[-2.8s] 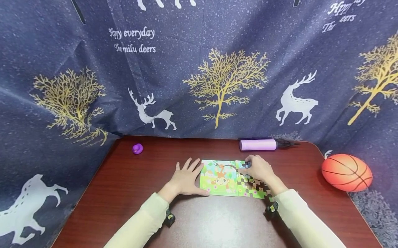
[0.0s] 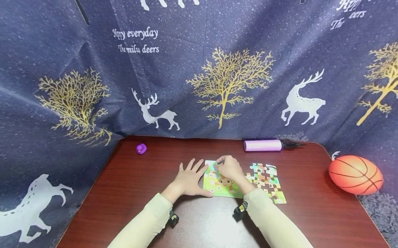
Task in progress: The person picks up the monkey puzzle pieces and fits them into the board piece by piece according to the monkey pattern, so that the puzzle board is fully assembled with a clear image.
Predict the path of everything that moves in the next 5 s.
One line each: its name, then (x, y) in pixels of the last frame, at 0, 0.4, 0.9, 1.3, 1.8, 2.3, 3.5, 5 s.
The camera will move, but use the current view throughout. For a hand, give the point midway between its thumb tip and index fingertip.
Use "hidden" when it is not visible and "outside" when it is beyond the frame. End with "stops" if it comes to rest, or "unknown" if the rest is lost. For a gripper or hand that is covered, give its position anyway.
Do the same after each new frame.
top edge puzzle piece, blue with a branch: (257, 167) (257, 167) (257, 167) (257, 167) (256, 167) (256, 167) (256, 166) (245, 164)
right hand: (215, 165) (214, 165) (231, 162) (259, 164) (260, 168) (258, 168) (258, 167) (251, 162)

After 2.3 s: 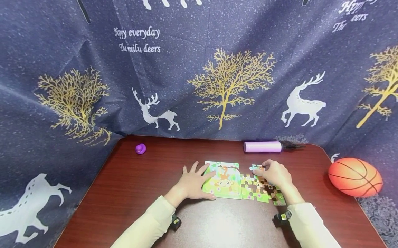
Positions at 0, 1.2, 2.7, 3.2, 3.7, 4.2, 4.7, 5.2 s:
top edge puzzle piece, blue with a branch: (256, 168) (256, 168) (245, 165) (233, 165) (225, 168) (223, 167) stops
right hand: (258, 169) (258, 168) (251, 163) (236, 164) (229, 165) (228, 165) stops

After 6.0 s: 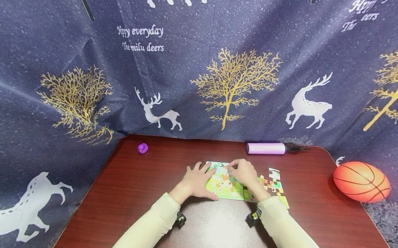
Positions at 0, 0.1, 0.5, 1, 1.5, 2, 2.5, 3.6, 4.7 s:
top-right corner puzzle piece, pale blue with a branch: (274, 174) (274, 174) (274, 174) (274, 173) (275, 173) (275, 173) (275, 173) (275, 172) (255, 168)
left hand: (217, 183) (217, 183) (217, 183) (220, 182) (225, 185) (228, 185) stops
right hand: (227, 168) (227, 169) (228, 169) (250, 163) (277, 173) (274, 175) (276, 175) (278, 171) (259, 165)

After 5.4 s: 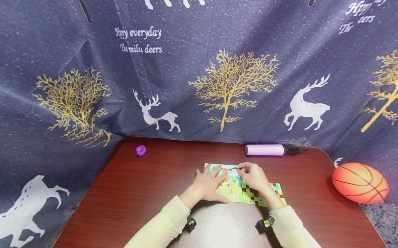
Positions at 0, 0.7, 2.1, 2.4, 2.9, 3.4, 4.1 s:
right hand: (238, 170) (240, 169) (248, 184) (248, 184) (247, 184) stops

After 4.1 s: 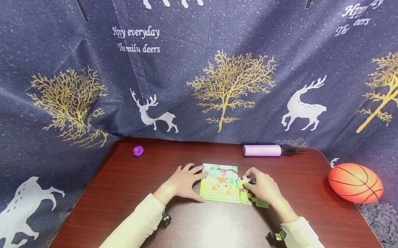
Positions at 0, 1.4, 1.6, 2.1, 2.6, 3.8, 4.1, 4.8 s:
left edge puzzle piece, green with monkey ear: (243, 181) (215, 183) (212, 182) stops
right hand: (246, 181) (221, 183) (217, 183) (216, 182) (221, 181) (261, 184) (261, 187) (261, 188)

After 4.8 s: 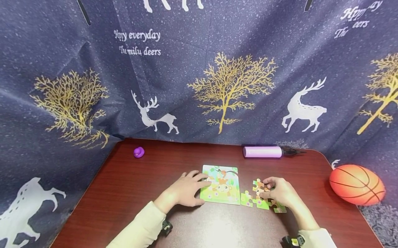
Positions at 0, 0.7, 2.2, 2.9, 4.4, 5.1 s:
right hand: (261, 190) (259, 190) (257, 187) (256, 185) (252, 184) (257, 182)

